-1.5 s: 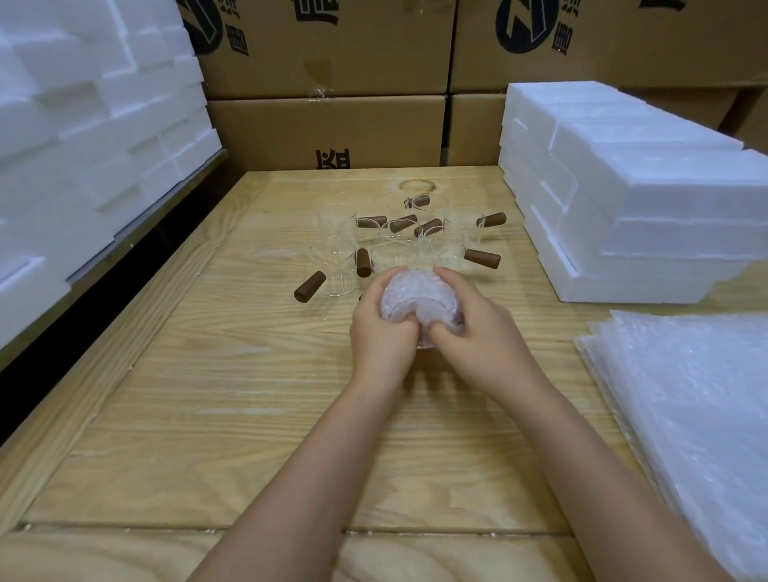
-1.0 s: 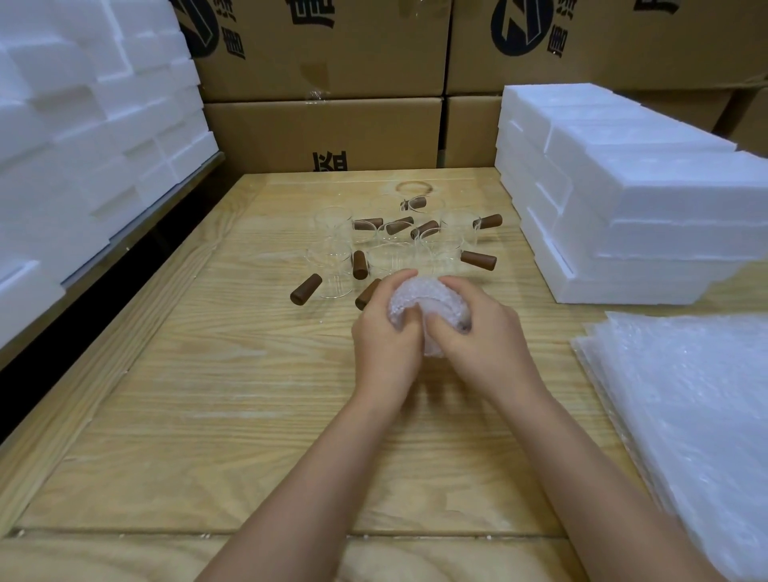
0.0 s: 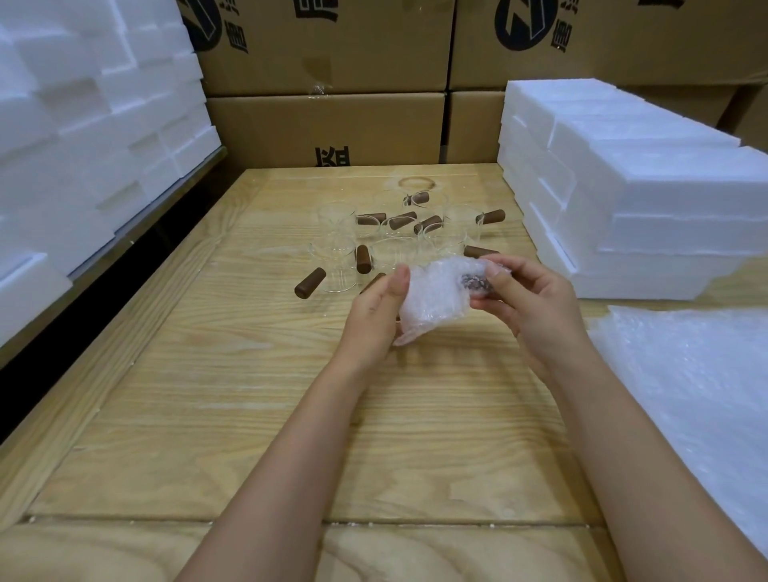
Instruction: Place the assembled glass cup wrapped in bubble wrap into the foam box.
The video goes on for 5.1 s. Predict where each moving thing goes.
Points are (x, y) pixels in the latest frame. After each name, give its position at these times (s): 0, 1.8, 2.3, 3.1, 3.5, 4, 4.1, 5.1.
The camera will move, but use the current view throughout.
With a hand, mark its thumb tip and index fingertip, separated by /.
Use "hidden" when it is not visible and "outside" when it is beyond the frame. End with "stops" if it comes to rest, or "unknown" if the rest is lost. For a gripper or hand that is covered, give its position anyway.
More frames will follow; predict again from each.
bubble-wrapped glass cup: (442, 295) (456, 311) (456, 311) (456, 311) (456, 311) (456, 311) (456, 311) (456, 262)
white foam box base: (684, 181) hidden hidden (260, 307) (326, 309) (462, 392) (460, 387) (463, 386)
white foam box lid: (677, 234) hidden hidden (264, 361) (260, 345) stops

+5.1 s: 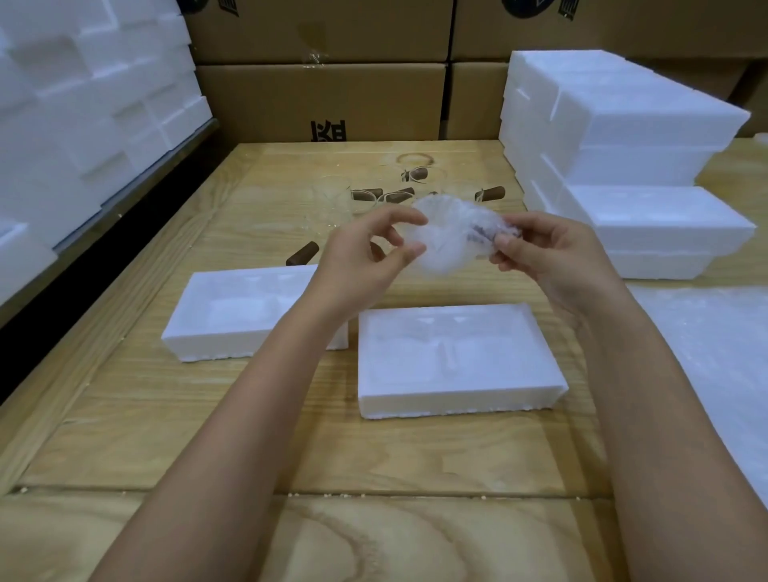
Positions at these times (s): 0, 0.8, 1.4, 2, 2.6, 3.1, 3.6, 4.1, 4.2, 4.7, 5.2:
bubble-wrapped glass cup: (454, 233) (436, 237) (432, 254) (431, 290) (428, 329) stops
white foam box lid: (246, 312) (246, 312) (246, 312) (246, 312) (246, 312) (246, 312) (246, 312) (268, 308) (266, 308) (349, 191) (460, 212)
left hand: (420, 244)/(426, 222) (382, 205)/(401, 253) (412, 268)/(416, 224) (394, 298)/(426, 238) (391, 352)/(405, 326) (395, 349)/(416, 325) (384, 345)/(414, 298) (218, 290)/(200, 296) (203, 294)/(197, 299) (261, 174)/(254, 178) (331, 206)/(360, 193)
right hand: (494, 242)/(494, 222) (488, 221)/(480, 262) (498, 247)/(479, 241) (490, 289)/(483, 292) (472, 334)/(470, 328) (472, 335)/(469, 331) (474, 337)/(459, 310) (486, 244)/(479, 251) (493, 241)/(486, 253) (528, 183)/(484, 189) (598, 186)/(538, 198)

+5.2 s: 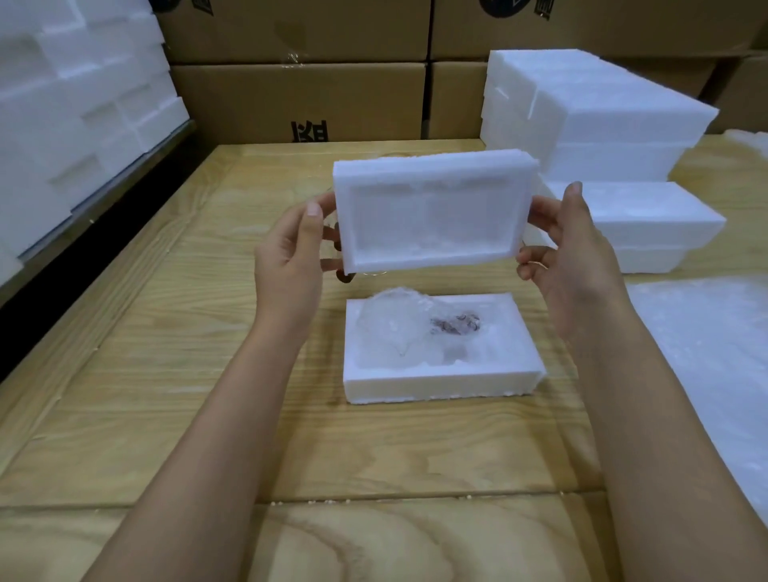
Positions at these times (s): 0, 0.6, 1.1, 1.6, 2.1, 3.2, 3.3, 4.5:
white foam box base: (440, 353) (440, 353) (440, 353) (440, 353) (440, 353) (437, 368) (439, 353) (298, 181)
white foam box lid: (434, 211) (457, 306) (444, 308) (446, 316) (450, 321) (440, 298) (442, 285) (289, 121)
left hand: (308, 207)/(338, 193) (352, 350)/(381, 268) (345, 344)/(369, 277) (353, 342)/(367, 289) (356, 343)/(368, 279) (370, 372)/(373, 267) (367, 359)/(368, 253) (209, 113)/(227, 120)
right hand: (574, 182)/(516, 195) (546, 287)/(533, 273) (523, 303)/(509, 288) (522, 313)/(511, 299) (530, 284)/(518, 273) (525, 273)/(486, 243) (529, 260)/(489, 231) (367, 91)/(353, 116)

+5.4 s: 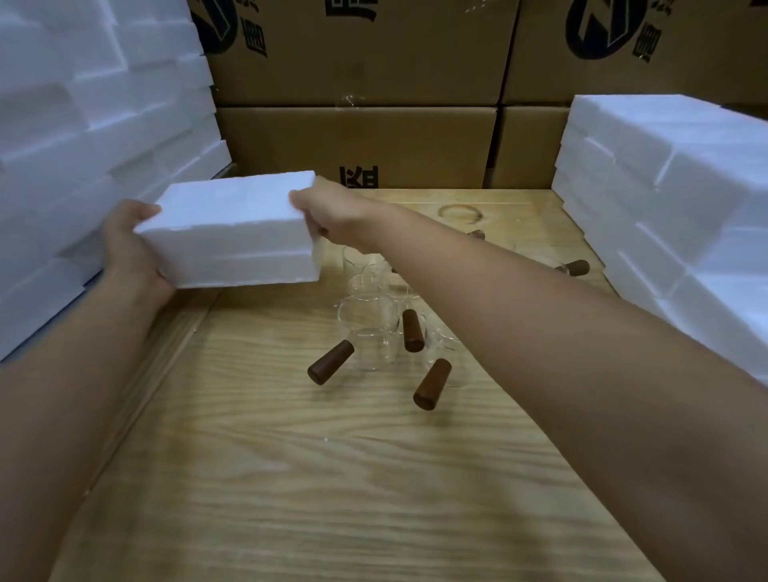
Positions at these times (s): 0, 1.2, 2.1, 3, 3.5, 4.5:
white foam box base: (240, 266) (303, 249) (303, 272) stops
white foam box lid: (233, 216) (301, 209) (303, 230) stops
glass cup with wooden handle: (518, 320) (518, 320) (518, 320) (516, 405) (505, 384) (499, 386)
left hand: (166, 216)/(180, 202) (281, 241)/(247, 186) (476, 415)/(506, 400) (556, 460)/(503, 381) (551, 449)/(522, 362) (500, 432)/(494, 347)
right hand: (297, 205)/(294, 214) (572, 206)/(541, 186) (586, 334)/(612, 304) (588, 379)/(567, 398) (609, 369)/(593, 396) (464, 430)/(526, 369)

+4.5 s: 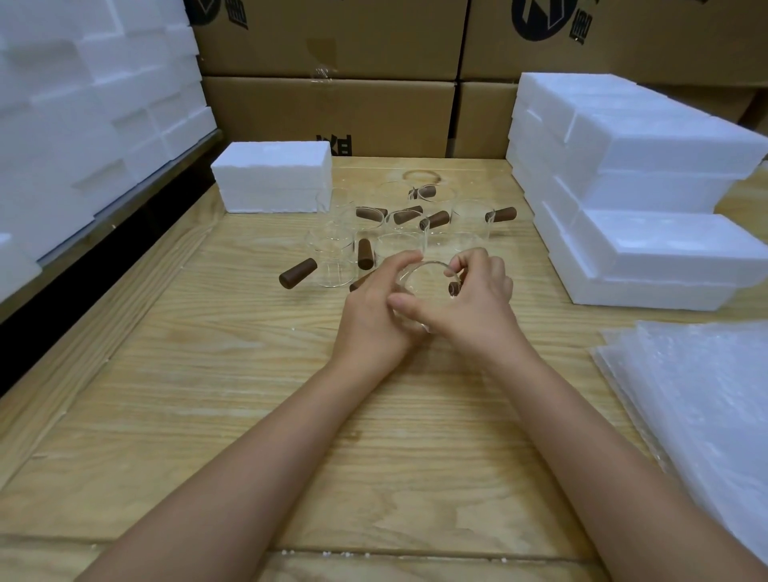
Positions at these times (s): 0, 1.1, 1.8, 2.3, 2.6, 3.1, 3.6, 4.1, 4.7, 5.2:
glass cup with wooden handle: (428, 292) (430, 300) (419, 269) (425, 284) (428, 284) (427, 296) (412, 278) (427, 286) (426, 287) (418, 283)
left hand: (425, 321)/(420, 255) (440, 322)/(431, 261) (456, 311)/(395, 222) (451, 308)/(419, 237) (448, 312)/(420, 242) (436, 317)/(418, 254) (447, 304)/(418, 245) (445, 315)/(417, 252) (437, 313)/(411, 248) (449, 305)/(408, 243)
right hand: (388, 302)/(443, 271) (419, 262)/(452, 279) (466, 254)/(463, 251) (472, 247)/(473, 277) (467, 233)/(467, 256) (396, 278)/(445, 272) (412, 309)/(435, 264) (441, 246)/(457, 280) (384, 293)/(425, 261) (441, 253)/(421, 249)

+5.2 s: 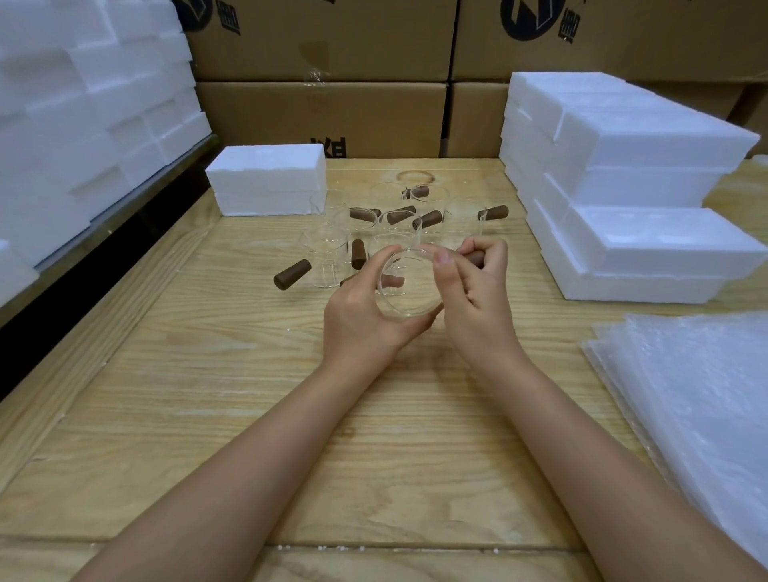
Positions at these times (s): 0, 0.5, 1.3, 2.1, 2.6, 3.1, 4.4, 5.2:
glass cup with wooden handle: (410, 282) (413, 282) (425, 283) (443, 271) (423, 268) (424, 263) (428, 246) (443, 243)
left hand: (440, 303)/(400, 242) (434, 300)/(390, 242) (460, 320)/(410, 253) (404, 253)/(423, 261) (392, 262)/(421, 261) (390, 253)/(407, 241) (420, 278)/(396, 237) (408, 266)/(403, 249)
right hand: (431, 252)/(411, 248) (381, 303)/(412, 250) (490, 244)/(474, 282) (513, 239)/(502, 258) (472, 248)/(483, 256) (461, 253)/(436, 265) (452, 249)/(435, 243) (460, 239)/(465, 232)

